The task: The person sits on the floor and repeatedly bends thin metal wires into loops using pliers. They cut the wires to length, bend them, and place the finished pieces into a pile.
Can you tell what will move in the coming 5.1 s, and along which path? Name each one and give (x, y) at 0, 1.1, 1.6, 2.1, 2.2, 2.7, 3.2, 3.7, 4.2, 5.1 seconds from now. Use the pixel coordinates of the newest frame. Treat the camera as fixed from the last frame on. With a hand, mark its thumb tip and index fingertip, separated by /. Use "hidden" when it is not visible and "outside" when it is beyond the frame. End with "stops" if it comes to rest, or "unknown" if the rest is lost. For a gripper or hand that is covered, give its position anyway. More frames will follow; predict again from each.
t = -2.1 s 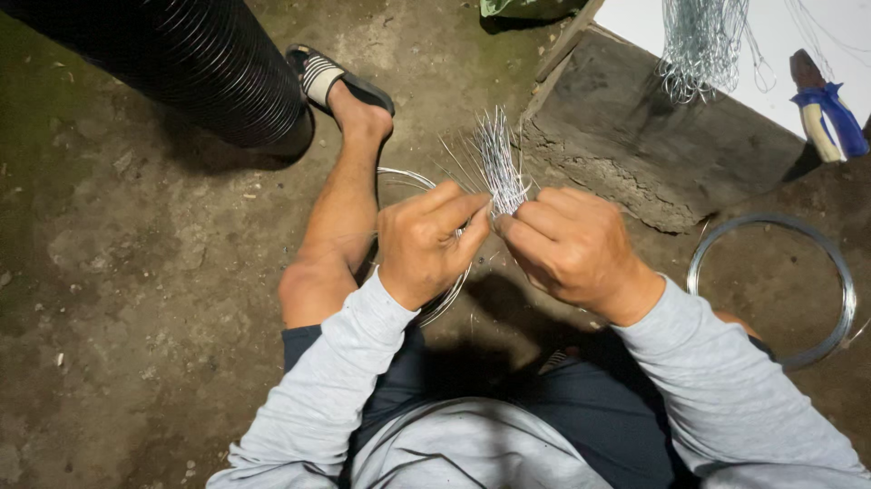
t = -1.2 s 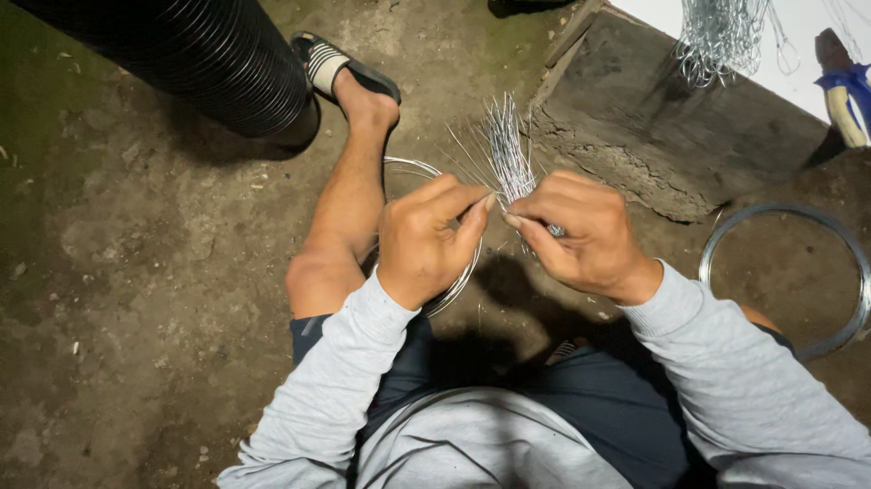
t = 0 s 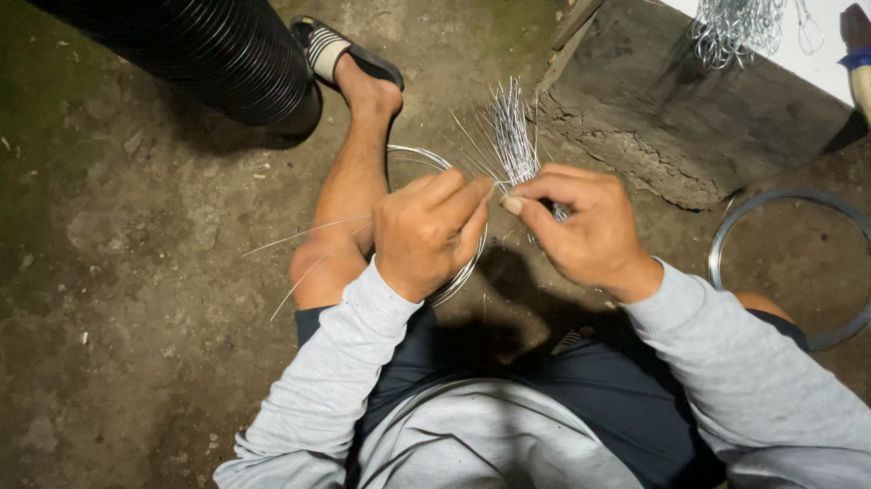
twisted wire piece with long tails: (498, 187) (497, 195) (499, 188) (510, 230) (512, 236) (496, 220) (503, 236) (496, 226) (497, 235) (506, 257)
left hand: (481, 201)/(488, 184) (481, 211)/(489, 192) (484, 203)/(489, 187) (499, 242)/(502, 230) (501, 246)/(504, 234) (487, 229)/(485, 221) (483, 253)/(492, 235) (479, 235)/(480, 232) (487, 240)/(487, 241) (485, 267)/(497, 254)
right hand: (516, 203)/(515, 199) (515, 209)/(504, 210) (509, 209)/(515, 200) (514, 216)/(510, 222) (511, 225)/(507, 232) (513, 226)/(514, 209) (519, 246)/(517, 235) (528, 247)/(520, 214) (504, 242)/(510, 226) (515, 252)/(521, 267)

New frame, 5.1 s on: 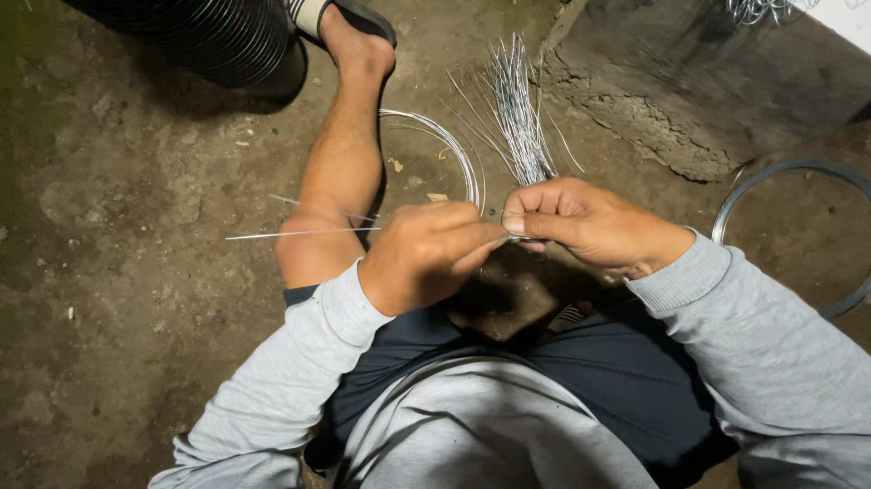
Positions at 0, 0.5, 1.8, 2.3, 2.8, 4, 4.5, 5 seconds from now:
pliers with blue and cream handles: outside outside outside outside outside (541, 180) (533, 191) (536, 190)
twisted wire piece with long tails: (509, 236) (501, 222) (517, 97) (639, 44) (657, 75) (527, 89) stops
left hand: (487, 247)/(500, 234) (484, 245)/(495, 225) (550, 195)/(529, 120) (543, 142)/(545, 130) (552, 156)/(553, 136) (471, 159)/(464, 136) (473, 166)/(471, 142) (476, 167)/(473, 146)
right hand: (519, 229)/(524, 246) (515, 227)/(519, 229) (534, 150)/(528, 152) (667, 89)/(657, 85) outside (535, 215)/(543, 214) stops

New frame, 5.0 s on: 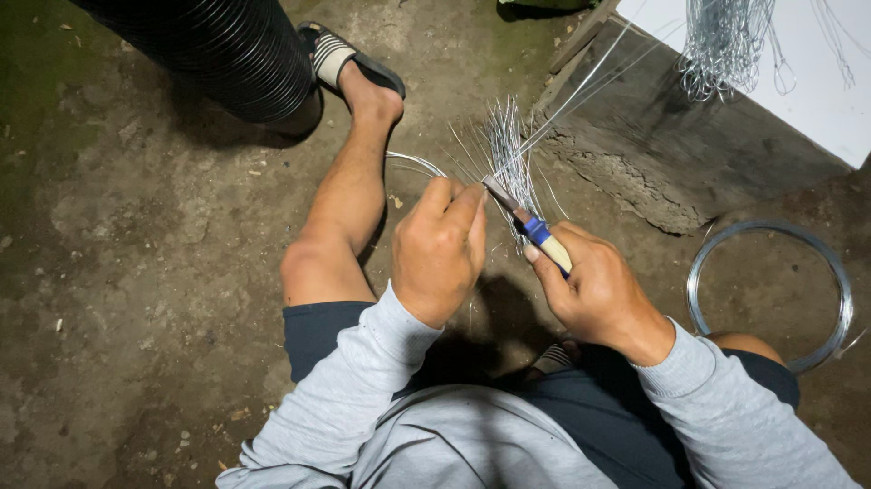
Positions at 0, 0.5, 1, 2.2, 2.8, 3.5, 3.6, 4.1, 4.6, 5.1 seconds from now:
left hand: (484, 206)/(482, 188) (483, 199)/(481, 186) (485, 196)/(488, 204) (476, 196)/(491, 204) (483, 202)/(484, 184) (477, 200)/(478, 197) (475, 201)/(481, 199) (484, 202)/(493, 211) stops
right hand: (530, 254)/(542, 255) (527, 258)/(534, 254) (524, 257)/(525, 242) (525, 259)/(528, 239) (526, 256)/(532, 246) (522, 262)/(524, 244) (522, 262)/(527, 249) (521, 266)/(519, 240) stops

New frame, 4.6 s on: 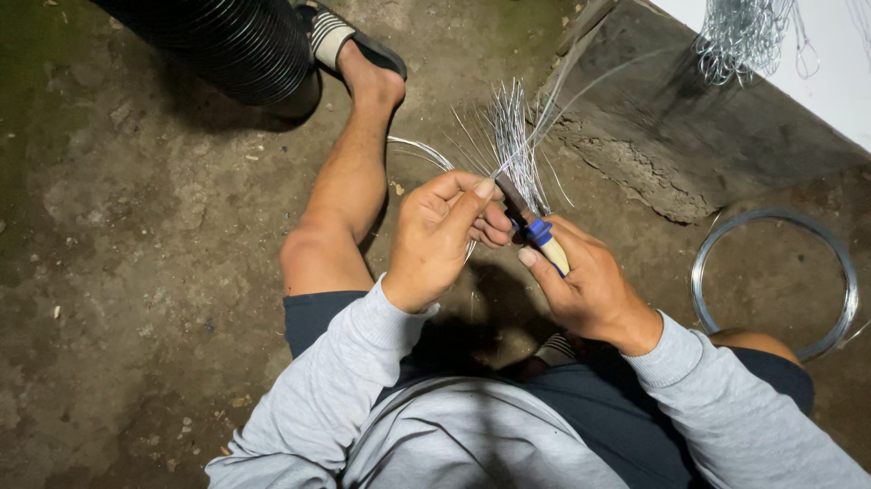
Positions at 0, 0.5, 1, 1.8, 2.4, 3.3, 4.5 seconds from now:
pliers with blue and cream handles: (538, 231) (537, 231) (536, 233) (545, 230) (658, 142) (862, 94) outside
twisted wire piece with long tails: (528, 144) (528, 145) (528, 145) (533, 144) (505, 115) (640, 146) (640, 157)
left hand: (485, 188)/(496, 198) (478, 187)/(496, 197) (479, 189)/(495, 196) (483, 192)/(504, 200) (485, 194)/(499, 183) (597, 208)/(593, 197) (568, 236)/(574, 226)
right hand: (525, 255)/(526, 232) (524, 255)/(523, 228) (522, 256)/(521, 232) (535, 256)/(532, 225) (633, 174)/(639, 176) (814, 115)/(850, 123) (691, 95)/(667, 108)

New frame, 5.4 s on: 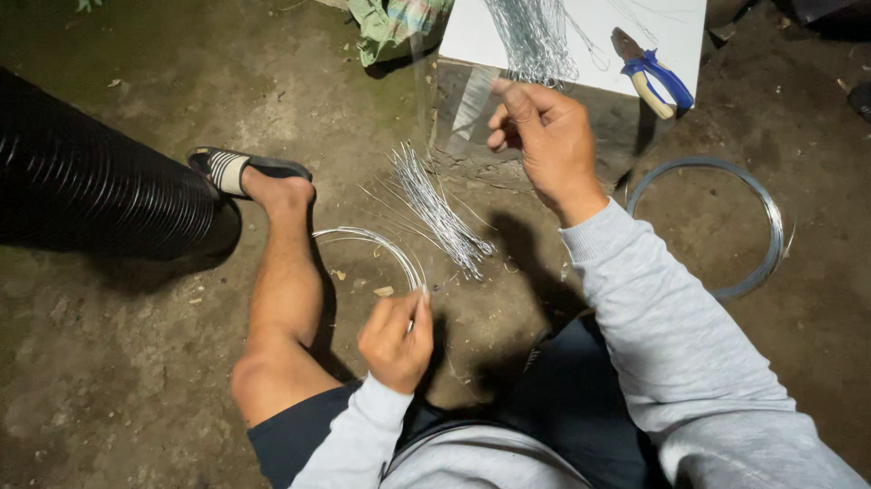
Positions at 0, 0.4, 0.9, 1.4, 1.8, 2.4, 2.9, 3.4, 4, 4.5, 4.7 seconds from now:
twisted wire piece with long tails: (425, 204) (483, 63) (511, 21) hidden hidden hidden hidden hidden hidden hidden hidden
left hand: (424, 295)/(421, 287) (484, 109)/(478, 107) (533, 53)/(522, 62) unknown
right hand: (513, 94)/(492, 94) (554, 110)/(548, 96) (608, 109)/(602, 103) (597, 141)/(595, 158) (530, 214)/(540, 204) (512, 251)/(511, 220) (526, 246)/(525, 219) (528, 249)/(530, 219) (530, 244)/(527, 215) (521, 248)/(519, 218) (517, 249)/(517, 218)

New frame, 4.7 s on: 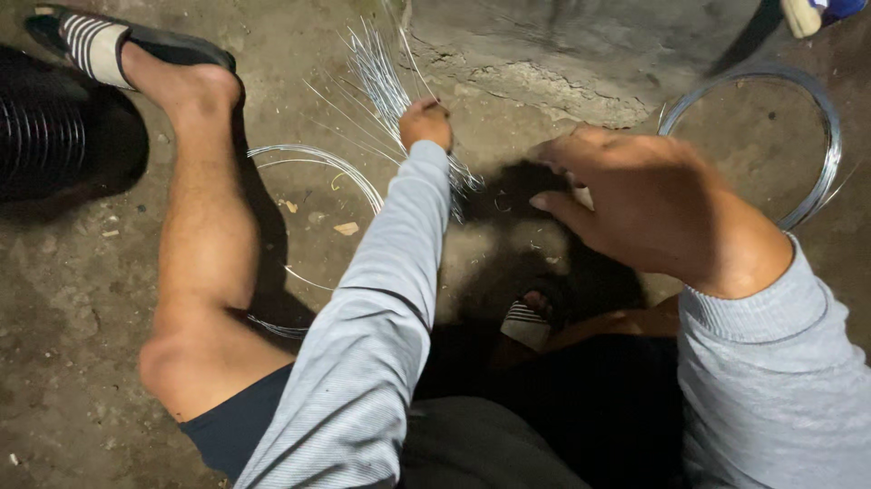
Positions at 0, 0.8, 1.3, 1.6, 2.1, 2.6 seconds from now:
curved single wire strand: hidden (364, 233) (447, 230) (392, 105) (390, 110) (411, 111)
folded thin wire with loop: (422, 84) (223, 67) (7, 109) (180, 180) (268, 208) (281, 217)
left hand: (440, 108)/(438, 103) (312, 154)/(323, 121) (129, 213)/(145, 186) (234, 289)/(250, 262) (294, 314)/(311, 291) (304, 322)/(322, 300)
right hand: (541, 204)/(547, 152) (396, 263)/(398, 245) (449, 239)/(448, 237) (450, 184)/(445, 180) (447, 191)/(445, 187) (455, 180)/(452, 179)

